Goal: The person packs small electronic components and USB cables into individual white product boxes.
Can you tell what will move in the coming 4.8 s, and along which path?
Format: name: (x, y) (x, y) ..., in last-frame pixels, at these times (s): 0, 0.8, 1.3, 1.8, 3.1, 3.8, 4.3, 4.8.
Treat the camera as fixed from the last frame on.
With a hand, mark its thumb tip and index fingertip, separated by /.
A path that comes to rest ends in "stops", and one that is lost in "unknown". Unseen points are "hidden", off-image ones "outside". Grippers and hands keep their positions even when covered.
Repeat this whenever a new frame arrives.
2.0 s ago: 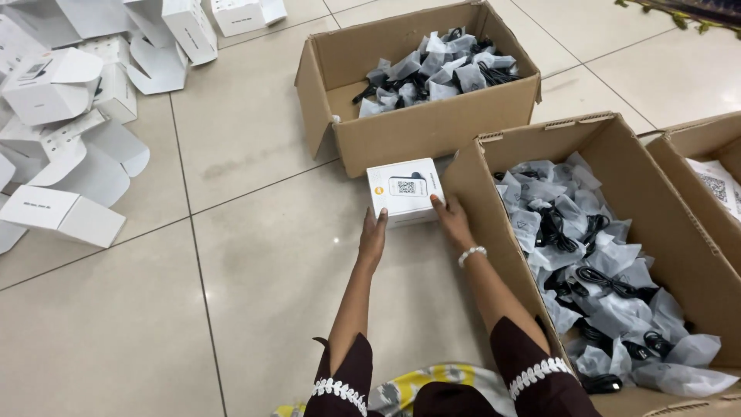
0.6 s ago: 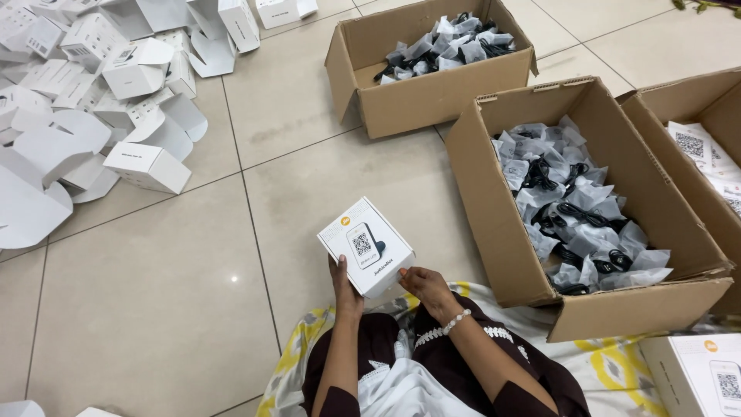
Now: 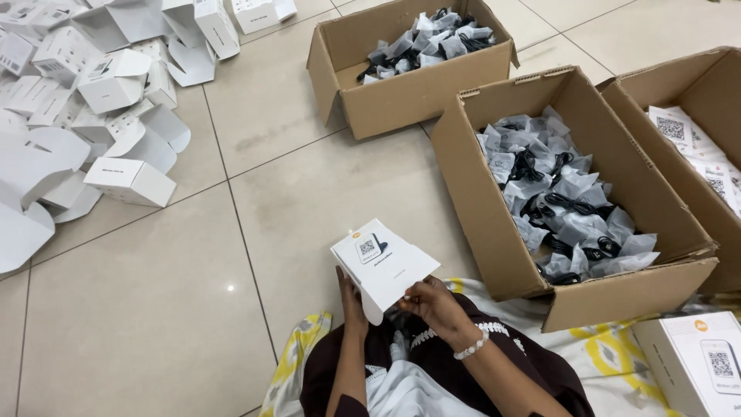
white product box with QR code picture: (380, 266) (387, 257) (386, 246) stops
white cardboard insert: hidden (386, 266) (377, 250) (327, 303) (333, 297) stops
coiled black USB cable: hidden hidden hidden hidden (528, 252) (393, 258) (405, 249) (392, 258)
left hand: (346, 275)/(339, 268) (371, 284)/(364, 271) (376, 283)/(334, 243) (330, 330)/(292, 293) (534, 272)/(535, 255) (392, 263)/(387, 252) (406, 253)/(408, 244) (498, 249)/(501, 247)
right hand: (414, 287)/(409, 283) (405, 283)/(384, 242) (400, 271)/(373, 226) (353, 304)/(328, 281) (542, 237)/(542, 235) (404, 252)/(401, 249) (431, 237)/(423, 232) (516, 244)/(519, 226)

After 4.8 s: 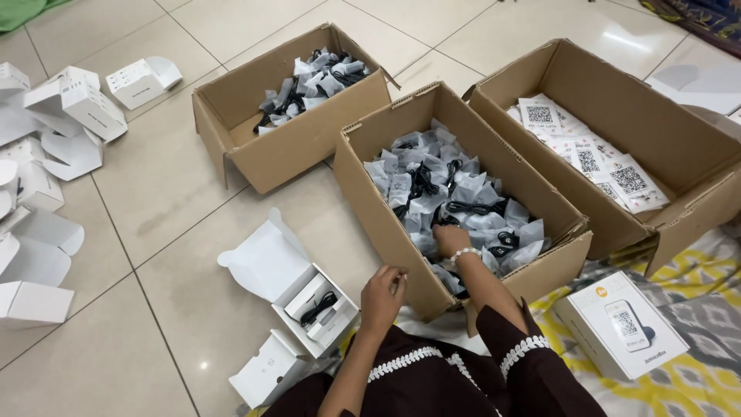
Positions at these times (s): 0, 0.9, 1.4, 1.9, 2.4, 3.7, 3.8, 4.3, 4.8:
white cardboard insert: (267, 370) (267, 370) (267, 370) (267, 370) (267, 370) (266, 368) (257, 355) (318, 300) (321, 296)
coiled black USB cable: (317, 308) (317, 308) (317, 308) (318, 311) (303, 303) (301, 296) (301, 296) hidden hidden
small component in translucent bag: hidden (320, 377) (313, 364) (339, 302) (311, 304) (306, 299) (306, 299) hidden hidden
left hand: (405, 277)/(408, 273) (333, 386)/(351, 355) (329, 376)/(320, 343) (325, 322)/(303, 312) (303, 318)/(304, 314) (264, 404)/(232, 366) (252, 397)/(220, 358) (307, 334)/(282, 295) (318, 334)/(278, 285)
right hand: (438, 255)/(437, 236) (340, 340)/(324, 351) (331, 336)/(325, 323) (350, 314)/(342, 286) (328, 311)/(312, 295) (301, 359)/(258, 324) (293, 352)/(254, 305) (348, 304)/(325, 262) (349, 315)/(324, 256)

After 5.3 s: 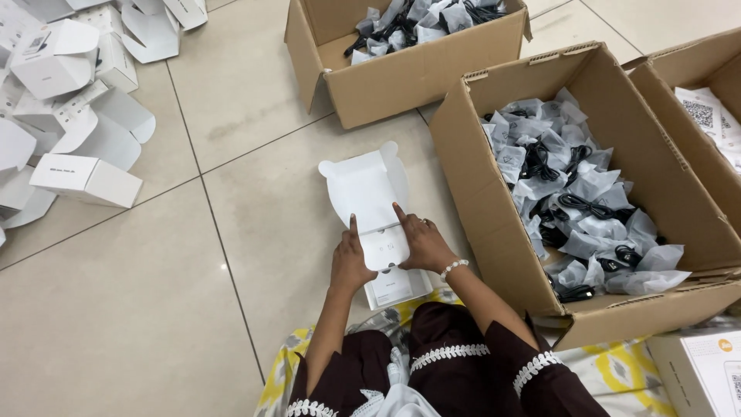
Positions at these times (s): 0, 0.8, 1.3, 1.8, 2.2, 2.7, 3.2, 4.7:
white product box with QR code picture: (386, 249) (392, 257) (395, 269) (392, 261) (393, 266) (400, 272) (384, 244) (365, 264)
white cardboard insert: (384, 249) (392, 264) hidden hidden hidden hidden hidden hidden
left hand: (378, 273)/(348, 215) (365, 261)/(363, 254) (370, 284)/(364, 266) (372, 286)/(375, 284) (380, 279)/(375, 273) (390, 318)/(326, 274) (392, 293)/(369, 255) (352, 280)/(327, 249)
right hand: (401, 273)/(397, 203) (417, 246)/(415, 232) (422, 271)/(420, 252) (431, 275)/(425, 262) (423, 274)/(423, 262) (440, 310)/(467, 238) (417, 296)/(403, 243) (391, 285)/(389, 242)

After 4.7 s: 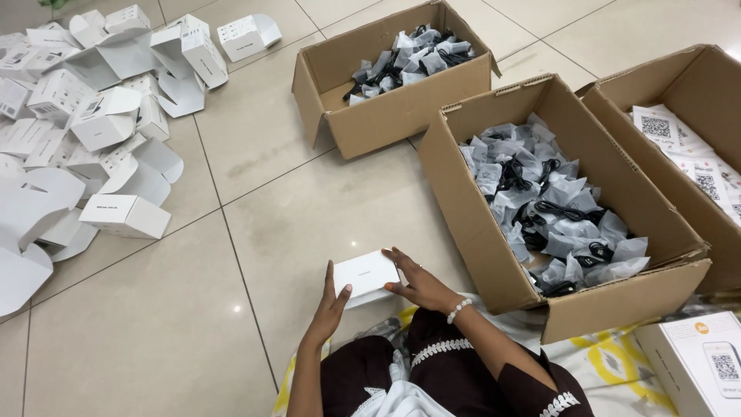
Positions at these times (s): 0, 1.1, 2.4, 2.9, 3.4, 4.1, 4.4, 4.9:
white product box with QR code picture: (366, 278) (428, 290) (711, 358) stops
white product box with QR code picture: hidden hidden (453, 237) (405, 245) (360, 280) (365, 262) (360, 265) (378, 280)
left hand: (351, 287)/(330, 262) (417, 320)/(380, 293) (471, 282)/(476, 271) (367, 246)/(356, 238) (328, 286)/(329, 280) (341, 301)/(345, 293) (349, 298)/(351, 294) (355, 298)/(362, 301)
right hand: (385, 287)/(383, 251) (458, 281)/(456, 253) (560, 294)/(559, 283) (431, 244)/(438, 239) (394, 269)/(397, 242) (388, 284)/(399, 256) (390, 284)/(413, 263) (413, 284)/(410, 280)

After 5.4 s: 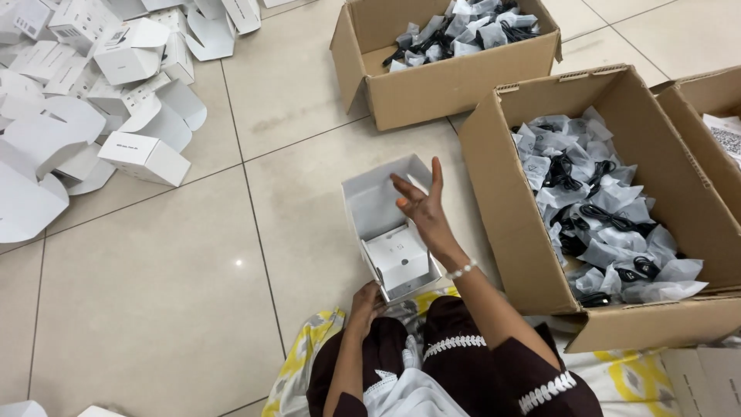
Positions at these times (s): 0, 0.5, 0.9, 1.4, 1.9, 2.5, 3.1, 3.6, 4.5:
white cardboard insert: (395, 255) (391, 257) (353, 265) (323, 300) stops
coiled black USB cable: hidden hidden hidden hidden hidden (622, 231) (388, 272) (397, 267) (397, 267)
small component in translucent bag: hidden hidden hidden hidden hidden hidden hidden (613, 242) (404, 303)
left hand: (377, 281)/(381, 280) (382, 283)/(343, 257) (352, 297)/(331, 249) (361, 291)/(342, 262) (429, 280)/(421, 255) (571, 275)/(568, 250) (387, 270)/(387, 269) (536, 264)/(531, 250) (401, 313)/(406, 289)
right hand: (403, 193)/(429, 165) (413, 276)/(390, 238) (384, 275)/(356, 238) (399, 288)/(392, 264) (466, 240)/(469, 229) (625, 239)/(632, 219) (404, 269)/(399, 264) (590, 255)/(603, 235) (418, 291)/(411, 282)

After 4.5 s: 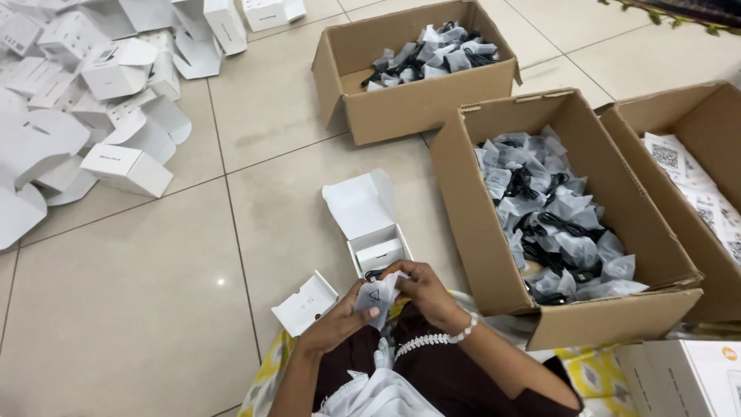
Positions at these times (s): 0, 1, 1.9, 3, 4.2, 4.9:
white cardboard insert: (306, 305) (306, 305) (306, 305) (307, 307) (383, 260) (379, 258)
coiled black USB cable: (375, 275) (385, 273) (368, 264) (367, 257) hidden hidden
small component in translucent bag: (377, 298) (401, 269) (379, 258) (380, 256) hidden hidden
left hand: (374, 306)/(380, 286) (368, 279)/(369, 275) (366, 272)/(366, 274) (300, 341)/(274, 307) (360, 287)/(355, 242) (381, 269)/(329, 226)
right hand: (391, 286)/(385, 278) (405, 285)/(401, 259) (388, 254)/(383, 248) (337, 294)/(300, 266) (414, 275)/(401, 234) (393, 223)/(431, 206)

